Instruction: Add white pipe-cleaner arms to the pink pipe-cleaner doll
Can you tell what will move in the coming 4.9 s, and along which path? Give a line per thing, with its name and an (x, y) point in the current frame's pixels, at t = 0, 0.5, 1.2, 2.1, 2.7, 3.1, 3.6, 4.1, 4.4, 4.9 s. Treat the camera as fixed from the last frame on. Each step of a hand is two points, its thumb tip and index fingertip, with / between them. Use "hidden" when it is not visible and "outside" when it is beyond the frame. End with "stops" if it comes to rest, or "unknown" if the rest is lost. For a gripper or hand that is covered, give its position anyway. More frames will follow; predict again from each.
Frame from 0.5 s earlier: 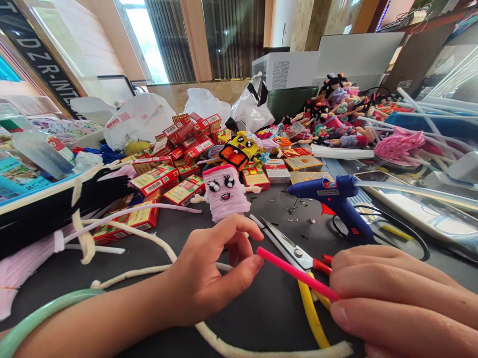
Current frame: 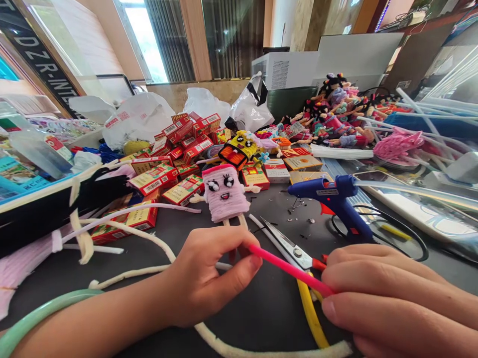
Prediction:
hot-pink pipe cleaner: (317, 285) (311, 281) (321, 296) (323, 303) (322, 307) (323, 309) (323, 314) (322, 316) (320, 318) (275, 286)
left hand: (255, 256)/(256, 272) (255, 254)/(257, 276) (257, 263)/(260, 282) (256, 265)/(261, 282) (257, 270)/(263, 282) (258, 269)/(262, 281) (260, 276)/(266, 289) (259, 276)/(265, 290) (259, 279)/(265, 292) (258, 281)/(264, 294)

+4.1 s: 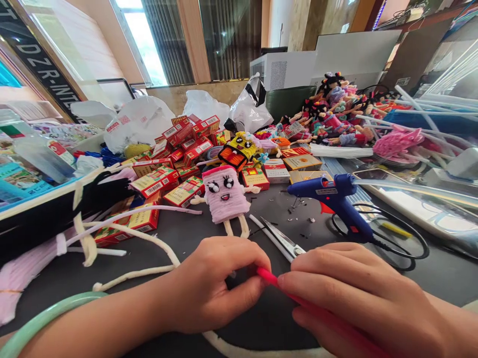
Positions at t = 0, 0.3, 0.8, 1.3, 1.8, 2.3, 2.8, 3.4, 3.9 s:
hot-pink pipe cleaner: (321, 313) (319, 315) (275, 285) stops
right hand: (305, 294)/(286, 296) (300, 296)/(281, 298) (296, 296)/(288, 303) (298, 302)/(287, 305) (306, 306)/(288, 304) (307, 303)/(286, 300) (304, 301)/(288, 302) (302, 302)/(290, 304) (299, 303)/(284, 302)

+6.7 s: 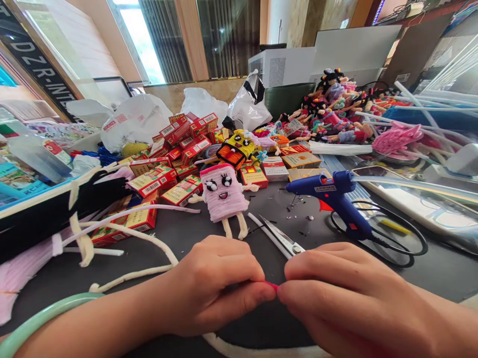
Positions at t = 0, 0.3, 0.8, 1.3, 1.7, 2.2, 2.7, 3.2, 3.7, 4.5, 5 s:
hot-pink pipe cleaner: (274, 288) (274, 288) (275, 288) (270, 287) (270, 287) (258, 289) (257, 290) (267, 289) (268, 293) (270, 297) (271, 299)
left hand: (268, 291)/(258, 303) (268, 291)/(258, 306) (270, 284)/(256, 303) (265, 290)/(254, 306) (267, 287)/(253, 309) (261, 292)/(244, 310) (255, 294)/(244, 313) (260, 292)/(242, 314) (255, 304)/(245, 320) (247, 312)/(243, 327) (254, 310)/(251, 326)
right hand: (304, 277)/(286, 305) (305, 280)/(282, 305) (309, 282)/(283, 304) (306, 278)/(285, 306) (300, 281)/(280, 305) (294, 288)/(272, 303) (290, 300)/(260, 298) (293, 305)/(276, 302) (308, 300)/(282, 308) (303, 296)/(282, 305) (294, 299)/(283, 310)

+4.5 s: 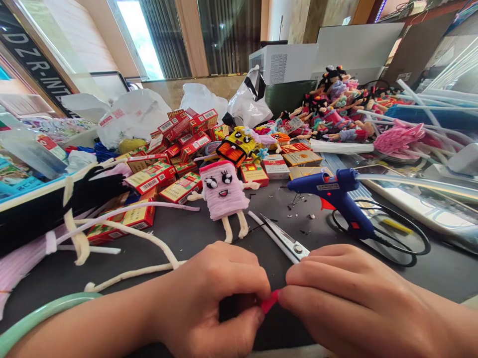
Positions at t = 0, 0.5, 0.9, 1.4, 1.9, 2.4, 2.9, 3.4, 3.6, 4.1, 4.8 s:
hot-pink pipe cleaner: (273, 298) (273, 300) (274, 301) (274, 301) (275, 313) (279, 302) (283, 292) (287, 282) (287, 281) (287, 280) (286, 277)
left hand: (248, 313)/(245, 330) (255, 311)/(253, 329) (255, 320)/(251, 338) (259, 320)/(251, 335) (264, 312)/(268, 332) (265, 323)/(260, 346) (287, 355)/(279, 322) (267, 310)/(275, 327) (272, 313)/(278, 326) (280, 323)/(286, 326) (274, 308)/(283, 321)
right hand: (308, 297)/(284, 306) (298, 300)/(285, 310) (307, 299)/(282, 312) (304, 303)/(287, 317) (307, 304)/(305, 327) (310, 304)/(296, 321) (300, 296)/(295, 315) (309, 293)/(298, 308) (315, 292)/(303, 310) (317, 294)/(299, 310) (316, 291)/(295, 307)

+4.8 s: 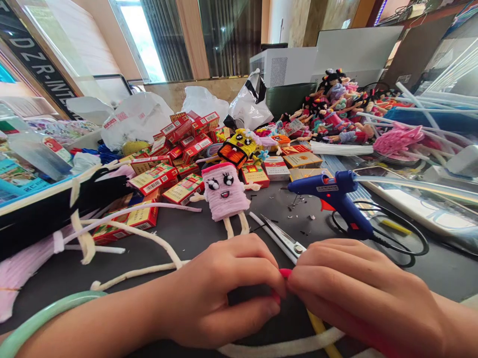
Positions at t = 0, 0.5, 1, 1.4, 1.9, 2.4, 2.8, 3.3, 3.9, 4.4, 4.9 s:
hot-pink pipe cleaner: (287, 274) (298, 271) (296, 272) (296, 273) (291, 277) (324, 297) (321, 284) (304, 284) (298, 285) (285, 297) (287, 298)
pink pipe-cleaner doll: (225, 191) (225, 191) (225, 191) (225, 191) (225, 191) (225, 191) (225, 191) (225, 191) (228, 193) (232, 203) (232, 204)
left hand: (275, 305)/(283, 317) (267, 279)/(283, 288) (261, 272)/(274, 280) (258, 258)/(274, 267) (255, 248)/(267, 254) (234, 228)/(254, 235) (225, 243)/(250, 226) (240, 232)/(249, 237) (243, 226)/(250, 230) (253, 243)/(263, 252) (256, 250)/(268, 251)
right hand: (315, 288)/(296, 304) (330, 291)/(299, 303) (332, 296)/(304, 309) (328, 295)/(302, 308) (320, 295)/(297, 310) (292, 276)/(288, 290) (304, 247)/(279, 253) (301, 243)/(273, 245) (295, 244)/(275, 252) (291, 266)/(270, 283) (289, 265)/(257, 269)

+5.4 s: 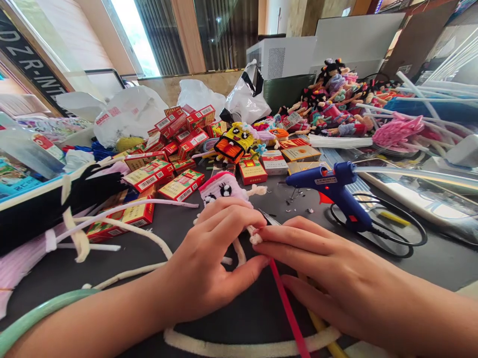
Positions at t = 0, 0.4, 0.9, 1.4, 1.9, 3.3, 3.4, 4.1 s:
left hand: (258, 248)/(265, 233) (255, 244)/(262, 232) (256, 242)/(262, 236) (257, 251)/(264, 241) (254, 241)/(261, 233) (241, 236)/(263, 220) (242, 232)/(262, 220) (247, 236)/(265, 227)
right hand: (286, 265)/(251, 260) (285, 261)/(252, 260) (287, 259)/(251, 254) (289, 265)/(256, 259) (289, 261)/(253, 252) (295, 254)/(256, 241) (296, 254)/(256, 243) (295, 263)/(262, 244)

